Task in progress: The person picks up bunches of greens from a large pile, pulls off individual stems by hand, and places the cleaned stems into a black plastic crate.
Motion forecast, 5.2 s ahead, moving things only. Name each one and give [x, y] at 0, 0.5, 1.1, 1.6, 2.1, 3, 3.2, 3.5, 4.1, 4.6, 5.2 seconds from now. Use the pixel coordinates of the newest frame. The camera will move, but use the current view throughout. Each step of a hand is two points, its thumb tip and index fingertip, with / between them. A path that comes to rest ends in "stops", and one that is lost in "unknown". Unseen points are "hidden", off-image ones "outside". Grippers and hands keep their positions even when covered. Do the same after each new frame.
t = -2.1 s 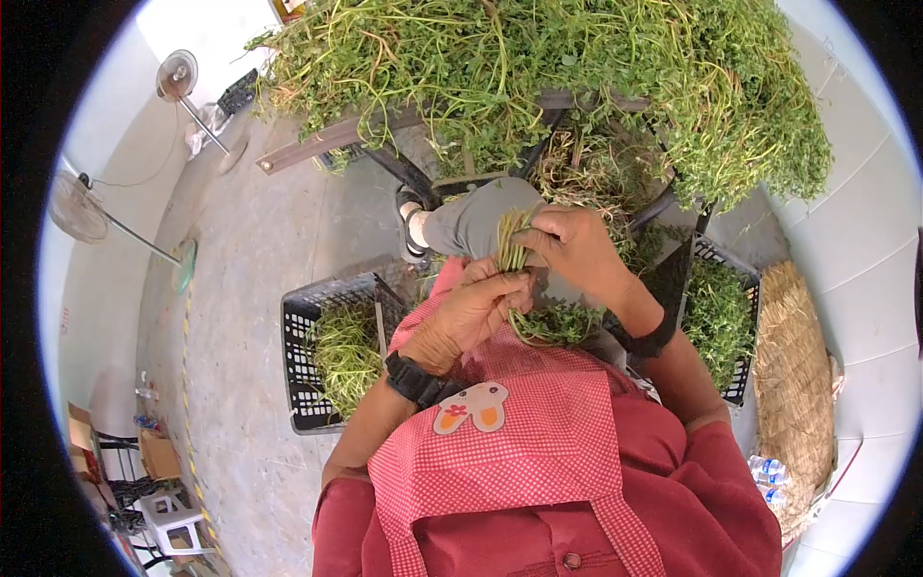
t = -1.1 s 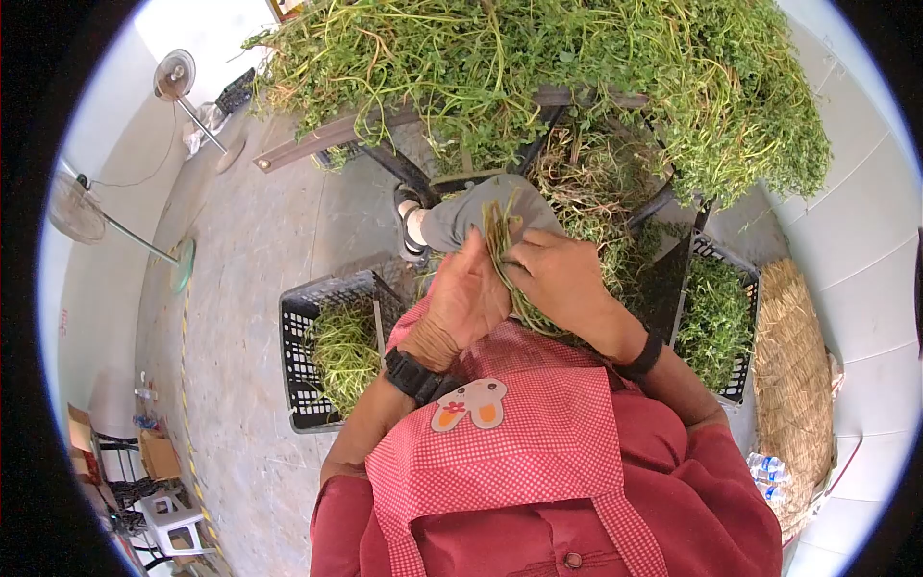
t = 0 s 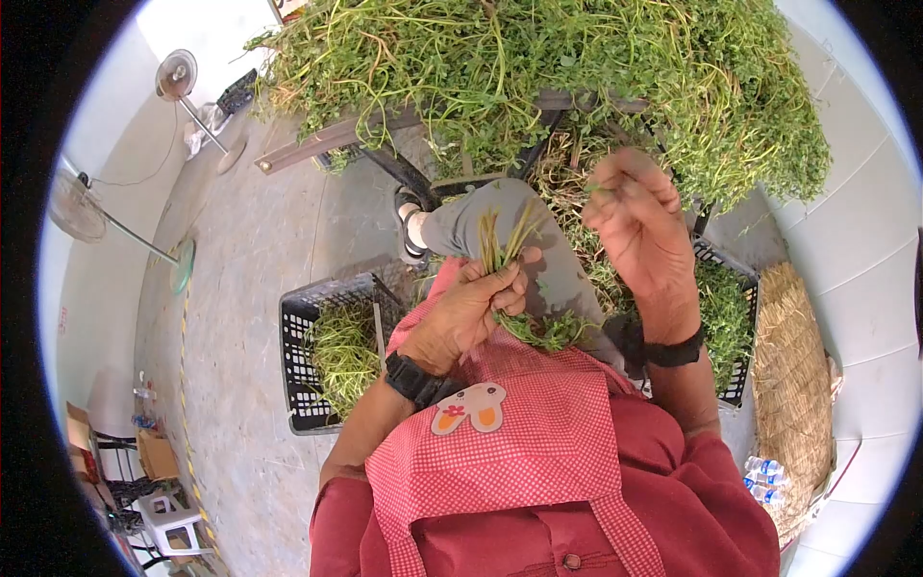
left hand: [513, 265]/[535, 257] [519, 265]/[530, 256] [479, 234]/[510, 231] [486, 238]/[518, 226] [465, 233]/[500, 227] [468, 235]/[509, 242] [466, 233]/[505, 233] [472, 233]/[512, 237] [487, 230]/[489, 273] [443, 231]/[453, 263] [461, 234]/[452, 280]
right hand: [621, 186]/[607, 156] [536, 234]/[532, 231] [694, 224]/[695, 213] [497, 266]/[500, 254] [534, 277]/[528, 267] [601, 207]/[583, 213] [555, 257]/[544, 255] [527, 291]/[520, 274] [545, 286]/[556, 283] [668, 232]/[655, 241] [558, 282]/[561, 270]

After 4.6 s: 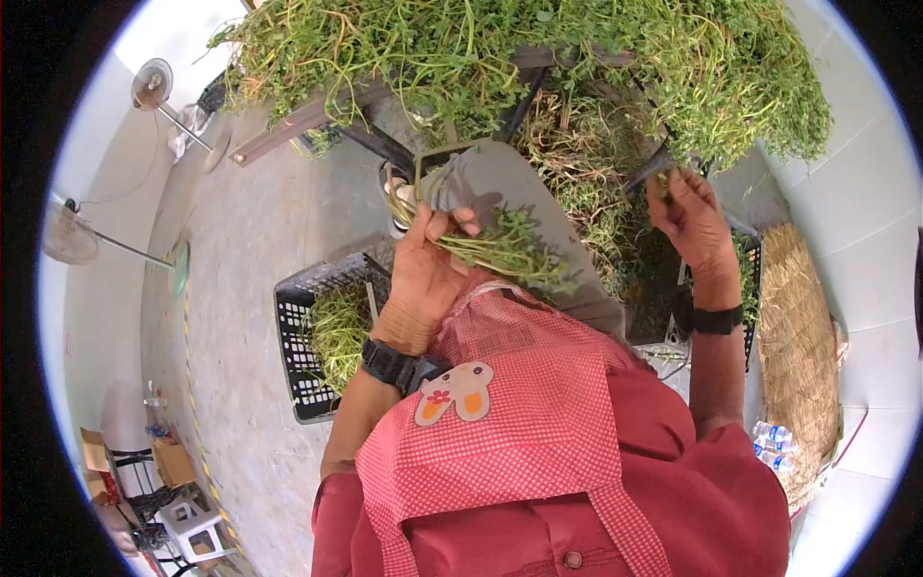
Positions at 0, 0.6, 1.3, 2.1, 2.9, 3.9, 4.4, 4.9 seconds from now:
bunch of green stems: [476, 250] [479, 263] [492, 249] [502, 256] [496, 256] [480, 244] stops
left hand: [419, 203]/[431, 237] [436, 204]/[430, 254] [476, 214]/[500, 221] [479, 214]/[504, 222] [476, 216]/[502, 221] [448, 200]/[479, 204] [459, 207]/[489, 214] [438, 205]/[467, 210]
right hand: [664, 189]/[651, 200] [545, 249]/[548, 235] [538, 237]/[544, 228] [548, 245]/[547, 239] [544, 270]/[543, 258] [527, 243]/[545, 244] [521, 243]/[531, 234] [597, 212]/[584, 209]

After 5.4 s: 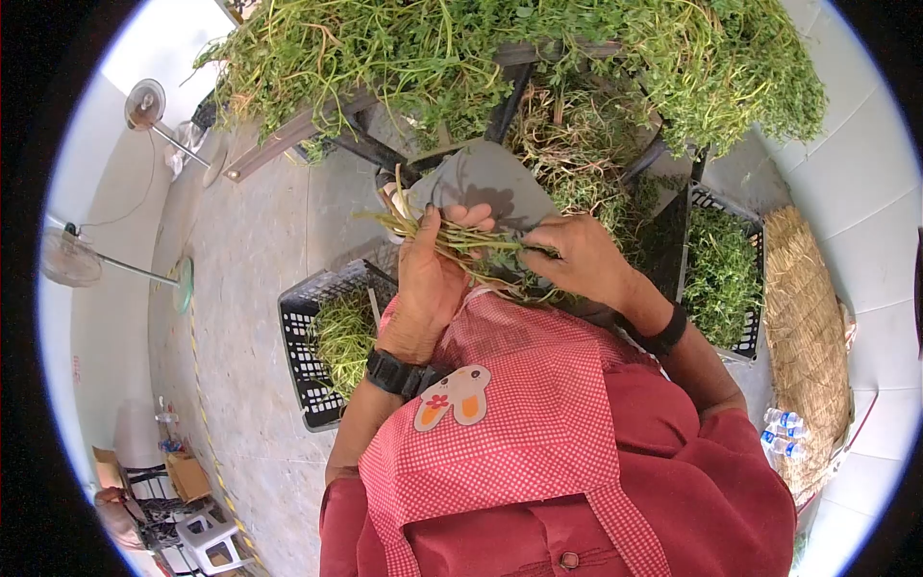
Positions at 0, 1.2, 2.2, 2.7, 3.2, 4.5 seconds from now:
bunch of green stems: [467, 245] [460, 258] [484, 266] [466, 263] [463, 243] [466, 250]
left hand: [428, 211]/[456, 215] [409, 208]/[423, 231] [443, 206]/[449, 238] [419, 210]/[431, 239] [430, 210]/[471, 209] [430, 209]/[470, 200]
right hand: [529, 260]/[531, 248] [623, 169]/[613, 179] [555, 263]/[546, 248] [527, 246]/[521, 224] [713, 181]/[732, 164] [536, 239]/[545, 247]

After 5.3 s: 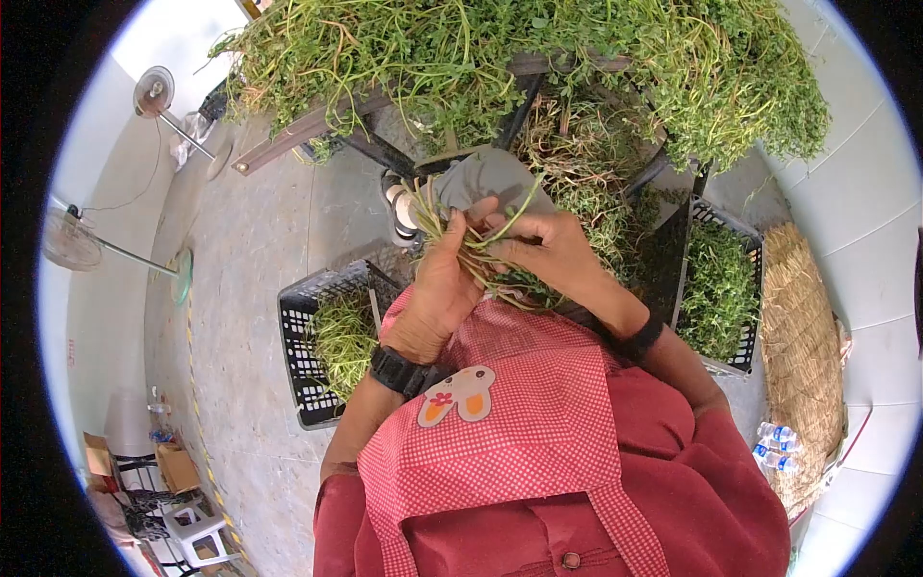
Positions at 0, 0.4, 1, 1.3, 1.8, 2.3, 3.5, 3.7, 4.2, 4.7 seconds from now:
bunch of green stems: [476, 254] [481, 259] [475, 256] [464, 243] [458, 241] [447, 249] [445, 259] [442, 277] [440, 273] [437, 257]
left hand: [453, 211]/[492, 204] [462, 216]/[497, 223] [440, 219]/[474, 224] [423, 213]/[456, 213] [421, 218]/[445, 227] [422, 223]/[445, 238] [409, 207]/[420, 241] [412, 210]/[410, 252] [400, 206]/[405, 247] [405, 206]/[413, 241]
right hand: [498, 252]/[495, 242] [530, 258]/[533, 265] [561, 200]/[565, 194] [557, 235]/[555, 215] [561, 226]/[564, 235] [481, 270]/[486, 255] [494, 254]/[502, 240] [528, 226]/[537, 214] [503, 284]/[495, 267] [544, 197]/[533, 204]

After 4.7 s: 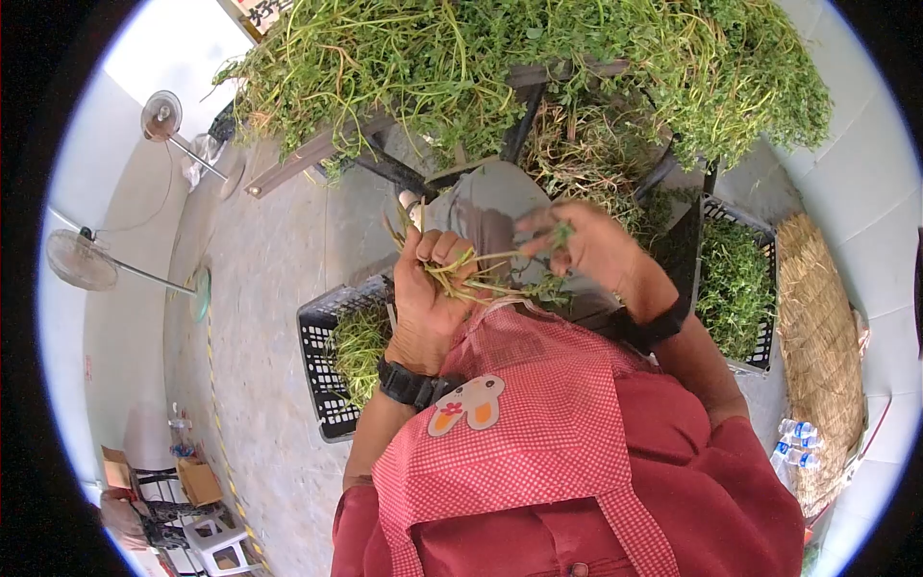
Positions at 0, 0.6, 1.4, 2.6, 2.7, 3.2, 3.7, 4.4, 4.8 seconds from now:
bunch of green stems: [447, 273] [459, 270] [449, 285] [443, 292] [442, 291] [447, 291] [445, 290] [428, 280] [410, 290]
left hand: [413, 224]/[422, 259] [409, 227]/[427, 254] [397, 222]/[400, 266] [400, 234]/[405, 273] [399, 232]/[405, 273] [407, 230]/[411, 273] [395, 231]/[399, 274] [381, 237]/[390, 271] [358, 232]/[371, 274]
right hand: [548, 209]/[538, 216] [496, 289]/[494, 292] [525, 261]/[514, 246] [589, 222]/[584, 214] [570, 234]/[553, 236] [521, 266]/[521, 262] [555, 250]/[547, 241] [544, 273]/[549, 285] [570, 246]/[578, 246]

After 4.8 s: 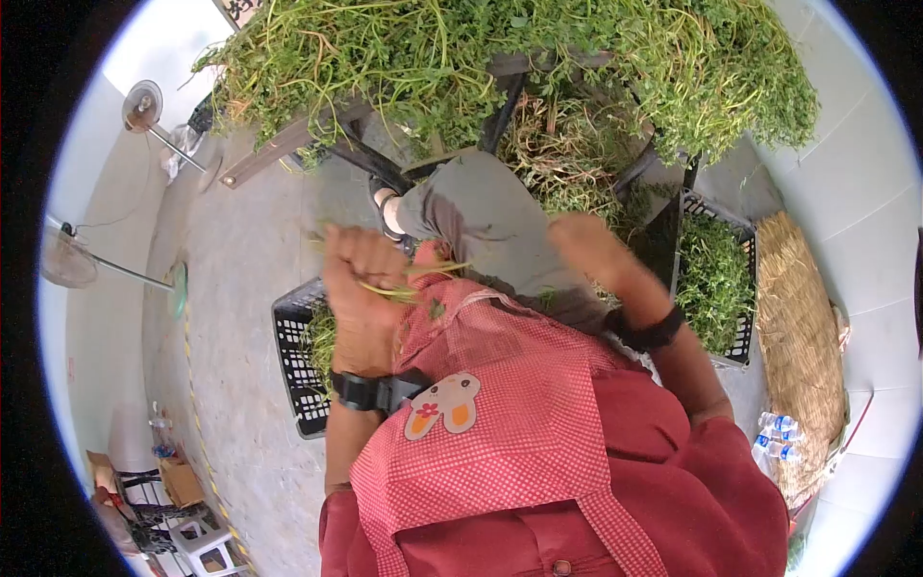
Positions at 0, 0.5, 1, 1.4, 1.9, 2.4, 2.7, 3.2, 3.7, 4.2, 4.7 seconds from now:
bunch of green stems: [384, 281] [369, 258] [369, 256] [397, 253] [403, 254] [399, 261] [412, 263] [412, 273] [425, 276] [415, 264] [427, 271]
left hand: [331, 221]/[344, 265] [332, 231]/[338, 236] [347, 229]/[350, 212] [404, 240]/[407, 212] [396, 222]/[423, 209] [408, 233]/[429, 233] [384, 219]/[422, 217] [379, 224]/[426, 221] [387, 232]/[443, 236] [389, 228]/[430, 241] [393, 236]/[442, 223]
right hand: [548, 238]/[556, 237] [725, 231]/[712, 227] [578, 214]/[559, 209] [444, 275]/[439, 278] [457, 246]/[461, 231] [503, 158]/[504, 163] [523, 180]/[523, 162] [459, 258]/[459, 280] [466, 248]/[476, 231] [439, 279]/[433, 248] [443, 266]/[438, 268]

